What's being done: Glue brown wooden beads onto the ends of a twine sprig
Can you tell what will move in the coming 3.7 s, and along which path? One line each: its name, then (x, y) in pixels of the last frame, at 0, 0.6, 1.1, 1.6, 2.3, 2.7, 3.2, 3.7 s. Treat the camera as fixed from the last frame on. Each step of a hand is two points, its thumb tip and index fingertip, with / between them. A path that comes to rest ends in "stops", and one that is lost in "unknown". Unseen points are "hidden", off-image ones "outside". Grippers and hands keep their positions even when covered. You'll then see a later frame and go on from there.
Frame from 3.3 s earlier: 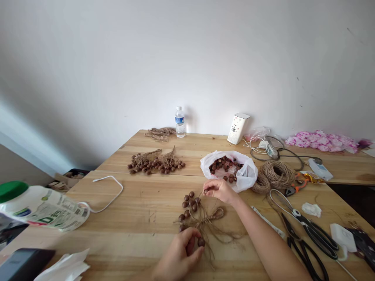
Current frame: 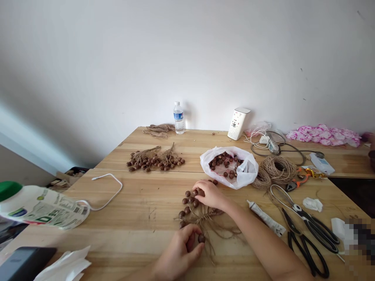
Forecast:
right hand: (198, 196)/(193, 192) (197, 196)/(192, 191) (199, 192)/(194, 192) (200, 192)/(196, 193) (200, 192)/(195, 193) (198, 191)/(195, 193) (205, 190)/(196, 191) (197, 193)/(194, 195)

